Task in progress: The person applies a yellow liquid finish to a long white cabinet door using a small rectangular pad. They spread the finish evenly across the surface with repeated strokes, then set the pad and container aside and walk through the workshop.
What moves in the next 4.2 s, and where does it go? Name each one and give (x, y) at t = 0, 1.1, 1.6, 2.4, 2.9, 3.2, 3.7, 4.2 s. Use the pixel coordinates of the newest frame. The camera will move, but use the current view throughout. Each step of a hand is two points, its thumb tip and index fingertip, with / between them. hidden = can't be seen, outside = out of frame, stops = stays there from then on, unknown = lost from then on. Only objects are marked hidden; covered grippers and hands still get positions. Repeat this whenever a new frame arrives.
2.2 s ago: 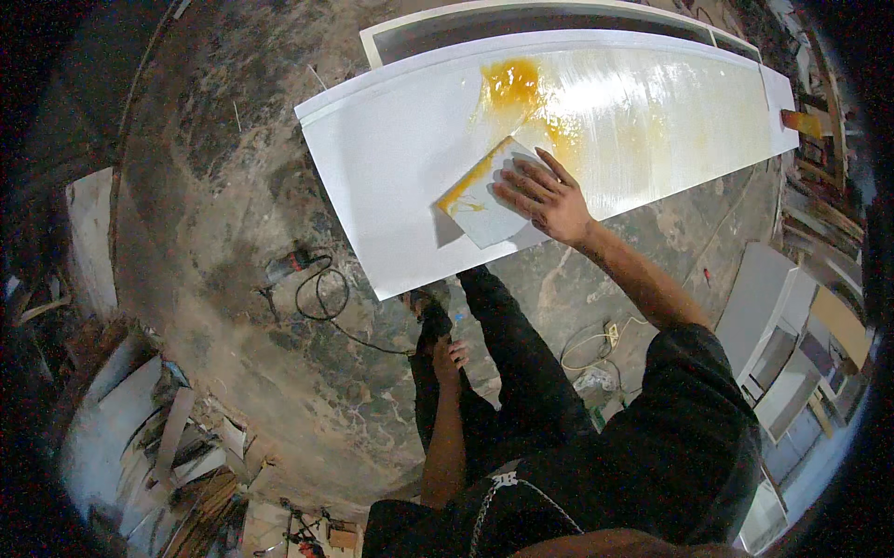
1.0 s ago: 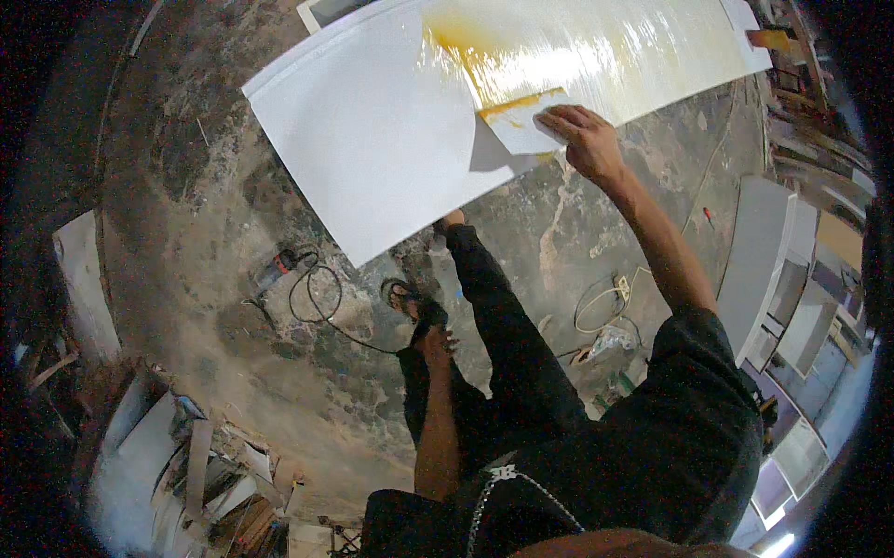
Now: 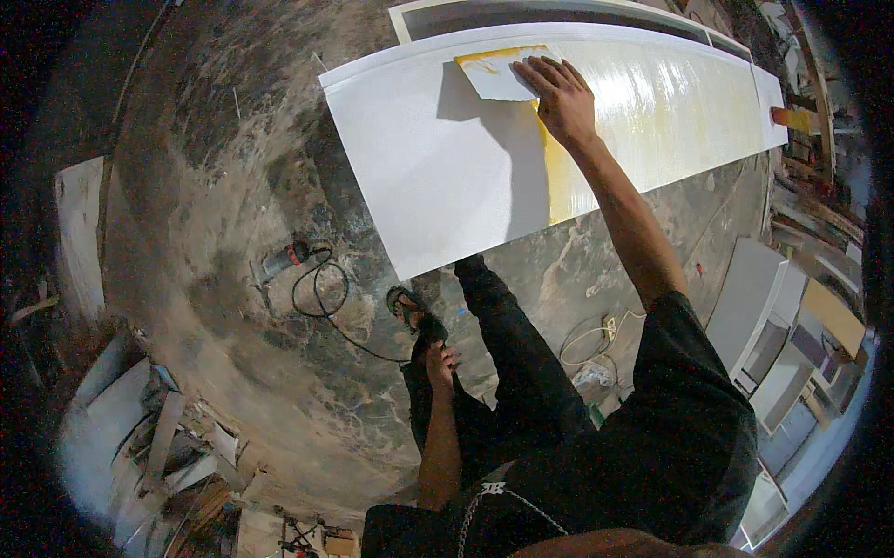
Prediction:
small rectangular spreader pad: (503, 73) (511, 65) (508, 74) (550, 153) (554, 268) (490, 128) (455, 77) (447, 182)
left hand: (431, 345)/(439, 342) (436, 348)/(443, 343) (439, 347)/(448, 343) (430, 352)/(440, 345) (418, 356)/(424, 351) (431, 359)/(442, 351) (452, 356)/(460, 350) (443, 364)/(451, 357)
right hand: (546, 89)/(515, 63) (554, 82)/(524, 55) (549, 91)/(523, 66) (587, 170)/(563, 151) (583, 282)/(561, 262) (542, 149)/(506, 118) (493, 92)/(465, 66) (494, 182)/(454, 165)

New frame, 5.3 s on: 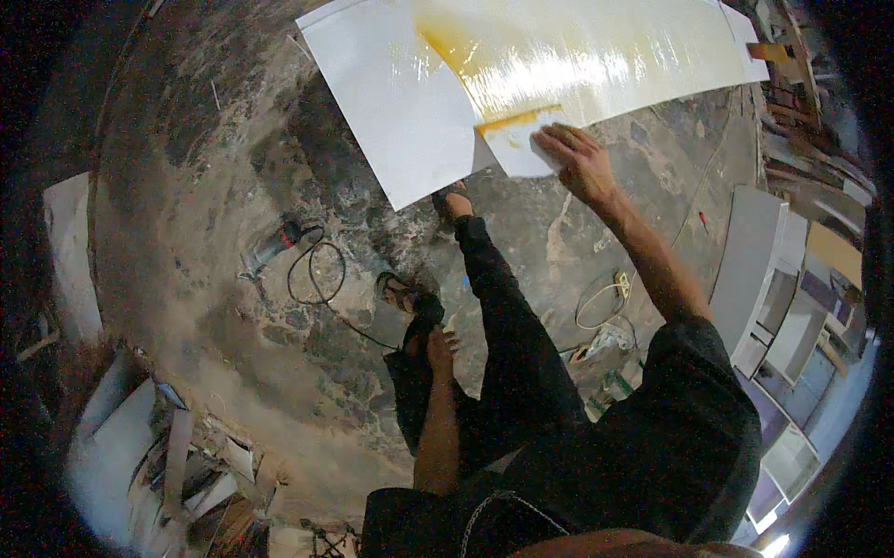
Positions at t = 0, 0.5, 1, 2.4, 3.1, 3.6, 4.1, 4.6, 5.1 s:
small rectangular spreader pad: (524, 141) (490, 124) (416, 25) (484, 92) (435, 117) (379, 34) (398, 77) (392, 37) (480, 175)
left hand: (440, 326)/(446, 322) (433, 328)/(443, 323) (447, 321)/(454, 318) (444, 326)/(450, 321) (407, 336)/(421, 332) (420, 332)/(433, 329) (418, 332)/(431, 328) (422, 325)/(434, 322) (404, 339)/(416, 333)
right hand: (575, 159)/(546, 139) (546, 150)/(508, 109) (458, 38)/(425, 11) (524, 101)/(494, 84) (509, 142)/(461, 110) (424, 39)/(391, 22) (458, 80)/(410, 62) (437, 40)/(406, 28) (522, 186)/(487, 167)

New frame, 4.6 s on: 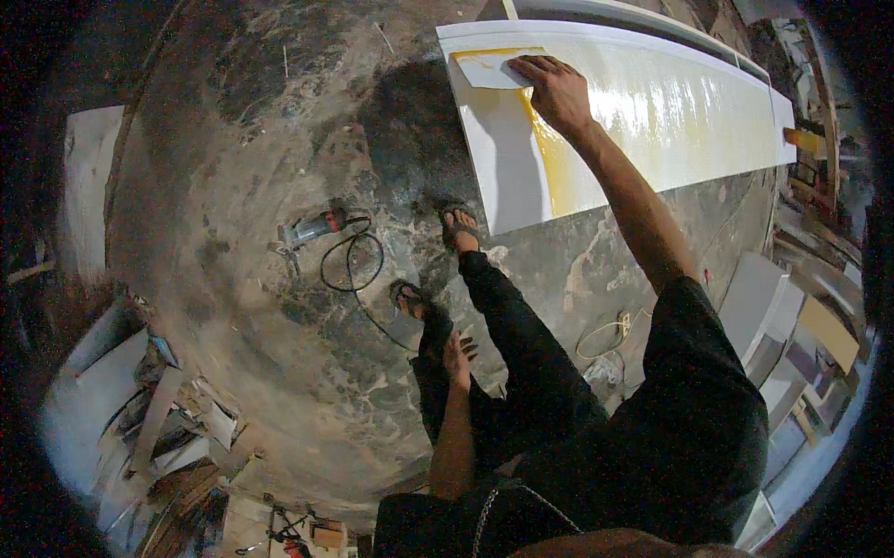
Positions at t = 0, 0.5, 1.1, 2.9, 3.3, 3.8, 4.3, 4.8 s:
small rectangular spreader pad: (497, 67) (547, 214) (500, 121) (520, 199) (539, 263) (531, 178) (529, 77) (532, 112)
left hand: (452, 333)/(460, 331) (429, 344)/(438, 339) (420, 341)/(429, 333) (387, 342)/(398, 338) (375, 345)/(385, 340) (397, 345)/(407, 341) (417, 341)/(424, 338) (421, 347)/(431, 345)
right hand: (538, 83)/(513, 63) (580, 231)/(556, 209) (542, 146)/(517, 120) (564, 220)/(541, 197) (569, 290)/(552, 264) (555, 202)/(538, 171) (576, 98)/(551, 74) (577, 129)/(554, 109)

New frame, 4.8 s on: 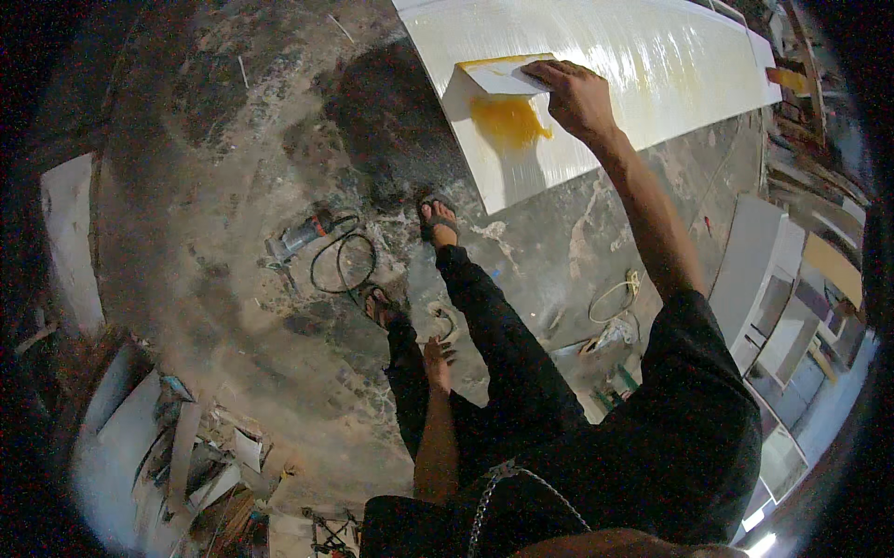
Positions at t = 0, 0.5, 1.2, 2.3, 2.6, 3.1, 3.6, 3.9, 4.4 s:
small rectangular spreader pad: (506, 74) (513, 183) (506, 186) (480, 107) (503, 161) (646, 300) (825, 303) (825, 279) (823, 200)
left hand: (431, 340)/(440, 336) (385, 346)/(394, 336) (395, 341)/(403, 333) (414, 341)/(424, 335) (401, 342)/(410, 333) (401, 354)/(398, 347) (410, 242)/(395, 241) (590, 211)/(569, 218) (713, 102)/(699, 92)
right hand: (557, 85)/(529, 67) (560, 202)/(532, 181) (555, 209)/(529, 182) (536, 110)/(508, 100) (556, 171)/(524, 156) (656, 313)/(657, 303) (818, 313)/(817, 302) (821, 287)/(819, 280) (825, 205)/(819, 200)

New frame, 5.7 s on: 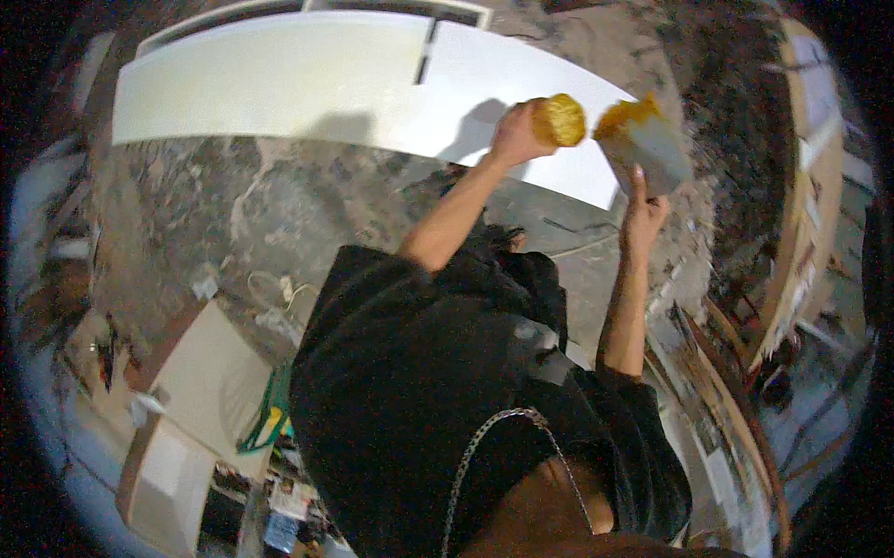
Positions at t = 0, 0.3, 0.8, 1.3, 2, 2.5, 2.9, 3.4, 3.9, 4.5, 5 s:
small rectangular spreader pad: (641, 145) (712, 205) (782, 339) (826, 357) (830, 303) (848, 297) (827, 267) (833, 271) (833, 271) hidden hidden
yellow-stained container of finish: (556, 123) (611, 154) (722, 256) (785, 282) (832, 234) (818, 258) (819, 259) (820, 260) (820, 260) hidden hidden
left hand: (559, 146)/(546, 102) (608, 185)/(594, 132) (718, 270)/(724, 231) (777, 296)/(788, 269) (824, 248)/(831, 226) (812, 264)/(820, 250) (806, 255)/(811, 250) (806, 252)/(815, 234) (739, 215)/(733, 199) (691, 222)/(677, 216) (696, 234)/(684, 233)
right hand: (636, 173)/(636, 189) (682, 217)/(687, 199) (742, 315)/(760, 296) (802, 362)/(817, 345) (805, 319)/(813, 306) (825, 281)/(836, 278) (810, 284)/(817, 283) (768, 264)/(766, 259) (755, 234)/(754, 228) (743, 180)/(741, 172) (709, 108)/(708, 103)

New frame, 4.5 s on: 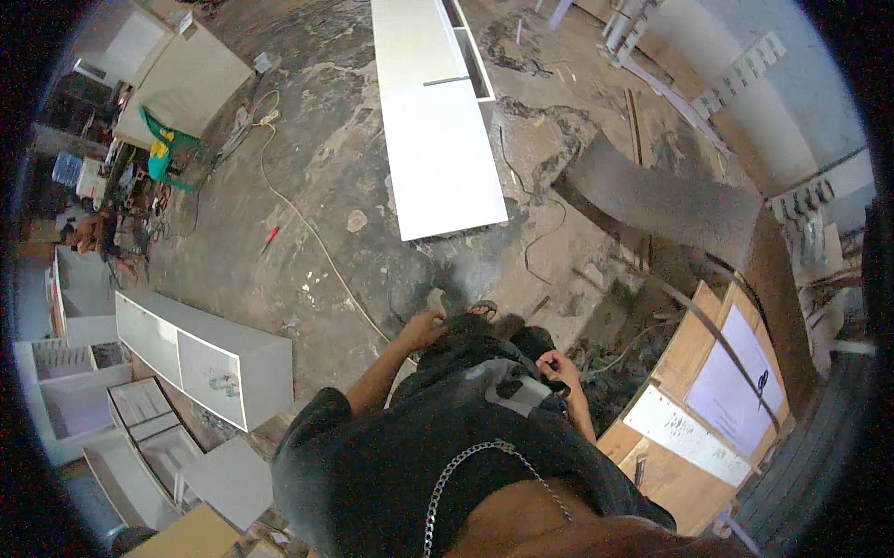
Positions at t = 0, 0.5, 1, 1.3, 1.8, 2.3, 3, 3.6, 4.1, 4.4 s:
left hand: (444, 335)/(439, 323) (441, 364)/(434, 363) (462, 374)/(461, 374) (441, 375)/(445, 375) (365, 366)/(374, 364) (316, 290)/(325, 287) (245, 129)/(253, 132) (244, 71)/(252, 74) (236, 25)/(244, 23) (232, 20)/(236, 20)
right hand: (535, 367)/(540, 360) (563, 290)/(566, 288) (574, 294)/(574, 296) (546, 285)/(546, 285) (410, 247)/(415, 243) (364, 209)/(359, 206) (280, 102)/(281, 107) (269, 39)/(270, 43) (251, 9)/(252, 13) (245, 0)/(246, 3)

